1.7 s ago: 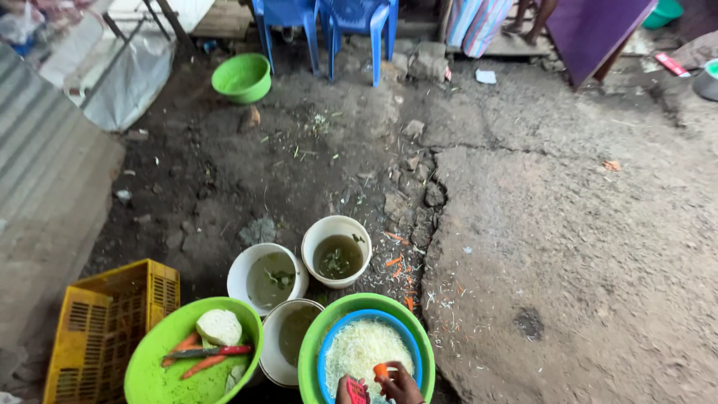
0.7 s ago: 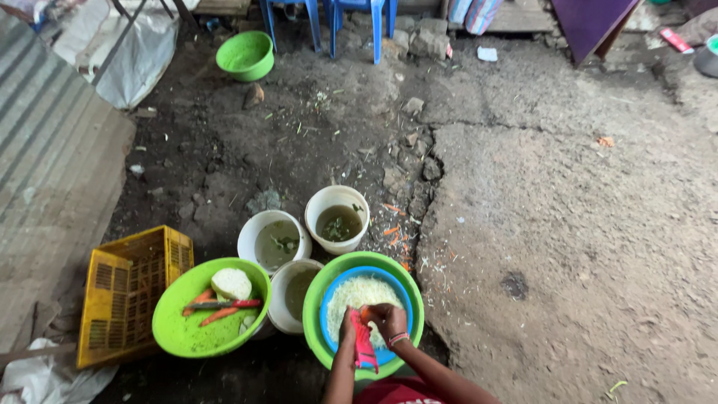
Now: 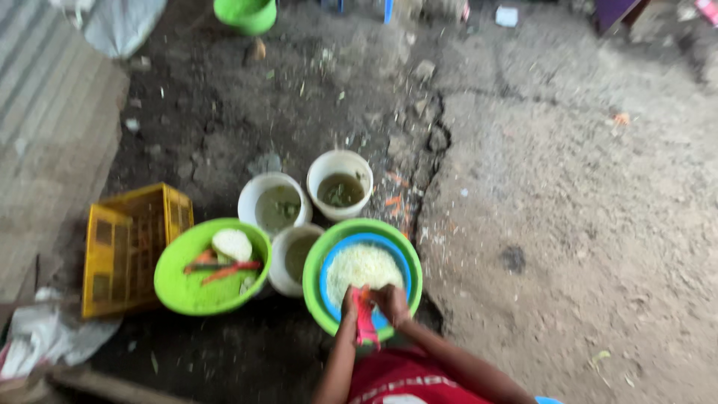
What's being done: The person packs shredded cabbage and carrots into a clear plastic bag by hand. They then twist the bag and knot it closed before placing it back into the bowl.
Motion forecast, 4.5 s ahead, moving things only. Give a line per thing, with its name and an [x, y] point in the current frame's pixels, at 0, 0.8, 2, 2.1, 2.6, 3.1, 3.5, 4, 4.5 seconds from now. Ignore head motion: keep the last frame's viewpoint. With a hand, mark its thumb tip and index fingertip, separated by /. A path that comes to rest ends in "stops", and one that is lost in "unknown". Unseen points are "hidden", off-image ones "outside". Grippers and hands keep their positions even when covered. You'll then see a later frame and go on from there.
pink hand grater: [365, 319] [372, 321] [369, 314] [363, 309] [365, 306] [365, 304] [370, 306] [367, 304] [362, 304]
carrot piece: [366, 294] [370, 289] [366, 291] [362, 294] [363, 289] [364, 286] [369, 278] [365, 280] [361, 287]
left hand: [352, 274]/[373, 281] [354, 277]/[376, 282] [349, 269]/[369, 275] [345, 270]/[368, 272] [346, 268]/[369, 268] [347, 266]/[368, 270] [352, 265]/[373, 272] [349, 261]/[370, 268] [343, 262]/[370, 259]
right hand: [369, 296]/[372, 287] [370, 293]/[380, 293] [367, 293]/[370, 288] [364, 294]/[370, 288] [363, 290]/[372, 285] [365, 288]/[370, 280] [366, 281]/[371, 278] [364, 286]/[375, 284] [359, 293]/[366, 285]

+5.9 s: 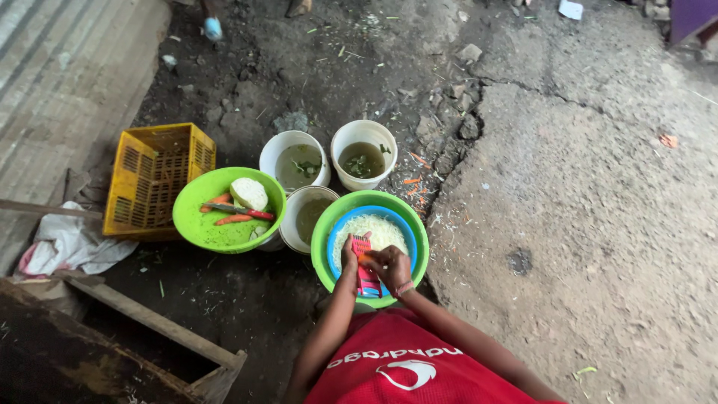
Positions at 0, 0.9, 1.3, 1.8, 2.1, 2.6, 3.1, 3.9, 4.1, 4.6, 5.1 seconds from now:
pink hand grater: [366, 268] [373, 275] [375, 282] [374, 279] [370, 268] [370, 265] [367, 266] [366, 265] [367, 263] [367, 268] [373, 272]
carrot piece: [365, 258] [372, 253] [380, 256] [380, 257] [374, 257] [373, 253] [370, 255] [369, 255] [369, 249] [370, 254] [374, 247]
right hand: [371, 260]/[374, 251] [374, 258]/[384, 260] [378, 260]/[385, 263] [378, 259]/[385, 265] [375, 261]/[382, 264] [374, 258]/[382, 258] [372, 260]/[380, 259] [371, 258]/[379, 261] [368, 255]/[379, 259] [370, 260]/[378, 259] [374, 251]/[383, 254]

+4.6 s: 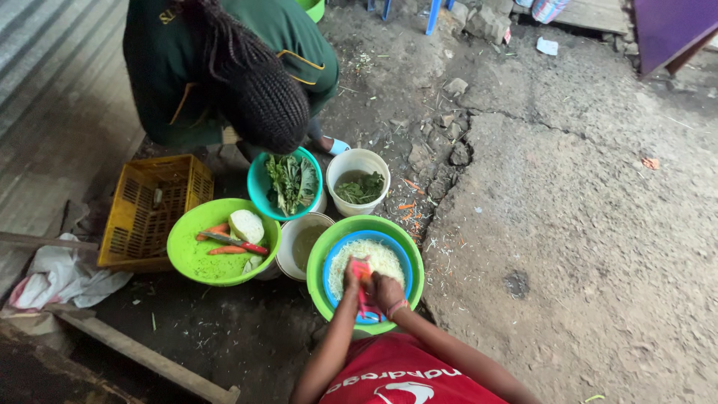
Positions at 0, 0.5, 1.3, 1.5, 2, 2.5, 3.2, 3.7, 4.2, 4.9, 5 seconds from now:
pink hand grater: [363, 290] [370, 293] [367, 288] [372, 297] [365, 288] [371, 289] [376, 300] [376, 306] [376, 302] [375, 297] [377, 302]
carrot piece: [366, 275] [370, 269] [369, 274] [371, 270] [386, 245] [368, 269] [375, 270] hidden hidden hidden hidden
left hand: [349, 251]/[371, 251] [355, 252]/[376, 255] [354, 251]/[376, 253] [356, 251]/[381, 258] [350, 248]/[372, 248] [355, 247]/[378, 245] [363, 254]/[378, 264] [364, 254]/[378, 263] [368, 253]/[386, 261] stops
right hand: [366, 281]/[374, 280] [370, 273]/[379, 275] [369, 275]/[378, 278] [368, 273]/[376, 277] [392, 251]/[386, 243] [368, 272]/[375, 266] [377, 260]/[383, 265] [371, 267]/[379, 273] [377, 266]/[383, 274] stops

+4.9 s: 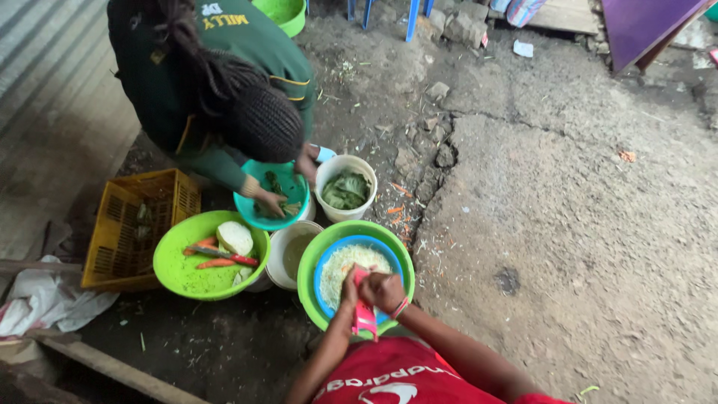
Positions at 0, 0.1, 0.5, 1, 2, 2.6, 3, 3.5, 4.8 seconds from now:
left hand: [354, 260]/[376, 263] [353, 263]/[377, 265] [352, 262]/[377, 265] [350, 261]/[377, 264] [352, 261]/[376, 263] [352, 263]/[375, 267] [349, 259]/[373, 262] [350, 264]/[371, 268] [337, 260]/[363, 258]
right hand: [366, 278]/[373, 288] [364, 277]/[370, 285] [360, 277]/[371, 287] [360, 280]/[370, 289] [363, 285]/[370, 294] [366, 274]/[368, 283] [359, 285]/[366, 295] [359, 283]/[369, 295] [376, 271]/[373, 258]

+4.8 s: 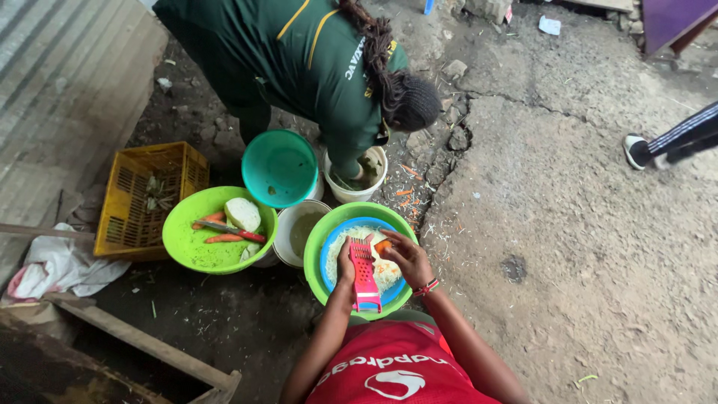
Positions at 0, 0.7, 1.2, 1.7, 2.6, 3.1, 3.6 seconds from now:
carrot piece: [383, 246] [367, 258] [371, 260] [373, 256] [360, 255] hidden hidden
right hand: [386, 249]/[383, 236] [371, 265]/[367, 261] [374, 265]/[368, 262] [374, 257]/[371, 256] [369, 258]/[367, 251] stops

